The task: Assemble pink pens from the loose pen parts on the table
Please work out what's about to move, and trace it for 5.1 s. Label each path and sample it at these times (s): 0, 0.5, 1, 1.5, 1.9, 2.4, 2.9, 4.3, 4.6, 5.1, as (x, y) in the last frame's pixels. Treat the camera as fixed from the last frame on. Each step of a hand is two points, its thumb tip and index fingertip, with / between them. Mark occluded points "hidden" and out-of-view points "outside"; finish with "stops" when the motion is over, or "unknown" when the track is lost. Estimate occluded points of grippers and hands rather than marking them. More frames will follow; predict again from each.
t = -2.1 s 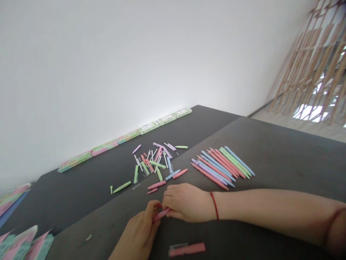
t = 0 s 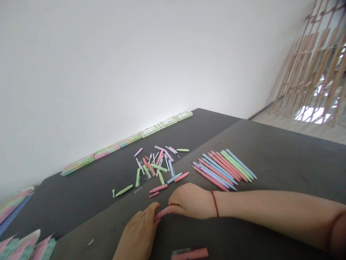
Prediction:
pink pen: (163, 212) (166, 215) (164, 214) (166, 213) (164, 213) (162, 209) (160, 209) (136, 205) (142, 206) (147, 208)
left hand: (155, 216)/(159, 210) (160, 220)/(163, 220) (158, 219)/(161, 219) (157, 221)/(161, 224) (157, 219)/(162, 222) (153, 218)/(160, 201) (154, 212)/(160, 193) (138, 208)/(144, 199) (140, 205)/(148, 199) (145, 207)/(151, 200)
right hand: (168, 211)/(174, 210) (166, 213)/(175, 218) (168, 214)/(173, 210) (169, 218)/(170, 209) (167, 214)/(171, 214) (167, 206)/(172, 208) (167, 205)/(171, 208) (162, 208)/(162, 214) (162, 210)/(167, 217) (164, 211)/(165, 228)

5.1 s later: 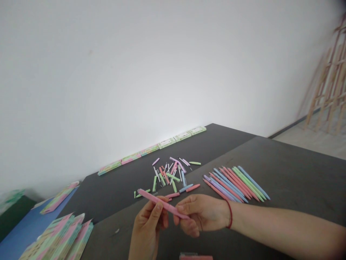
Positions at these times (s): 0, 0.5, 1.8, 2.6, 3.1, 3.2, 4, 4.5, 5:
pink pen: (164, 204) (162, 205) (164, 207) (164, 207) (159, 203) (159, 204) (156, 202) (157, 205) (162, 206)
left hand: (162, 203)/(166, 200) (163, 204)/(165, 205) (167, 205)/(168, 208) (169, 206)/(168, 210) (160, 200)/(161, 205) (161, 200)/(162, 205) (157, 199)/(157, 204) (158, 198)/(158, 199) (158, 199)/(162, 198)
right hand: (176, 208)/(177, 224) (176, 207)/(180, 219) (176, 215)/(181, 221) (173, 212)/(179, 226) (178, 214)/(180, 210) (177, 213)/(180, 211) (177, 210)/(180, 211) (173, 199)/(174, 226) (173, 217)/(175, 228)

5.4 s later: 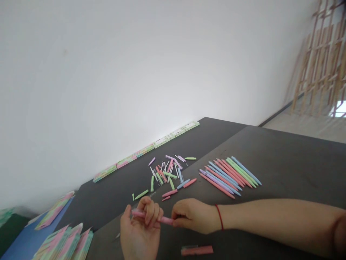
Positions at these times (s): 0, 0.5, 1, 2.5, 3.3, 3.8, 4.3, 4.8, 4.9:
pink pen: (155, 218) (156, 224) (171, 214) (181, 207) (181, 192) (170, 213) (166, 214) (165, 217) (171, 210)
left hand: (134, 202)/(146, 206) (137, 208)/(146, 213) (159, 197)/(165, 194) (182, 216)/(177, 204) (175, 211)/(179, 227) (160, 213)/(159, 199) (152, 220)/(157, 217) (155, 221)/(158, 208) (155, 222)/(157, 209)
right hand: (174, 226)/(175, 225) (172, 239)/(173, 233) (171, 226)/(176, 233) (176, 229)/(179, 233) (173, 200)/(176, 211) (177, 231)/(188, 222) (181, 215)/(182, 212) (179, 214)/(179, 208) (184, 214)/(184, 208)

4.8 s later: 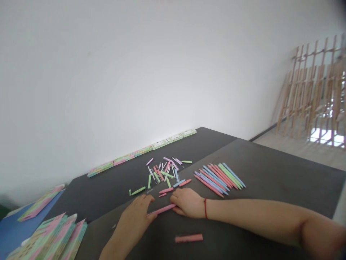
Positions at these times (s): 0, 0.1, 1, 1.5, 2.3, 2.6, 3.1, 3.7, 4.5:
pink pen: (162, 210) (168, 205) (193, 190) (201, 183) (209, 189) (209, 189) (209, 189) (209, 189) hidden
coral pink pen barrel with clear clip: (189, 238) (189, 238) (182, 221) (171, 212) (164, 207) (164, 207) (161, 206) stops
light pink pen barrel with clear clip: (167, 168) (167, 168) (167, 168) (167, 168) (167, 168) (166, 168) (166, 193) (174, 213) (176, 223)
left hand: (152, 214)/(155, 203) (153, 215)/(155, 204) (182, 222)/(185, 223) (173, 212)/(172, 214) (165, 207)/(167, 206) (164, 208)/(168, 206) (161, 199)/(157, 191) (174, 216)/(177, 218) (152, 203)/(155, 201)
right hand: (174, 211)/(174, 206) (179, 210)/(179, 205) (196, 195)/(195, 189) (201, 181)/(199, 181) (170, 163)/(169, 165) (168, 165)/(168, 167) (169, 196)/(168, 198) (179, 208)/(178, 208) (185, 183)/(185, 183)

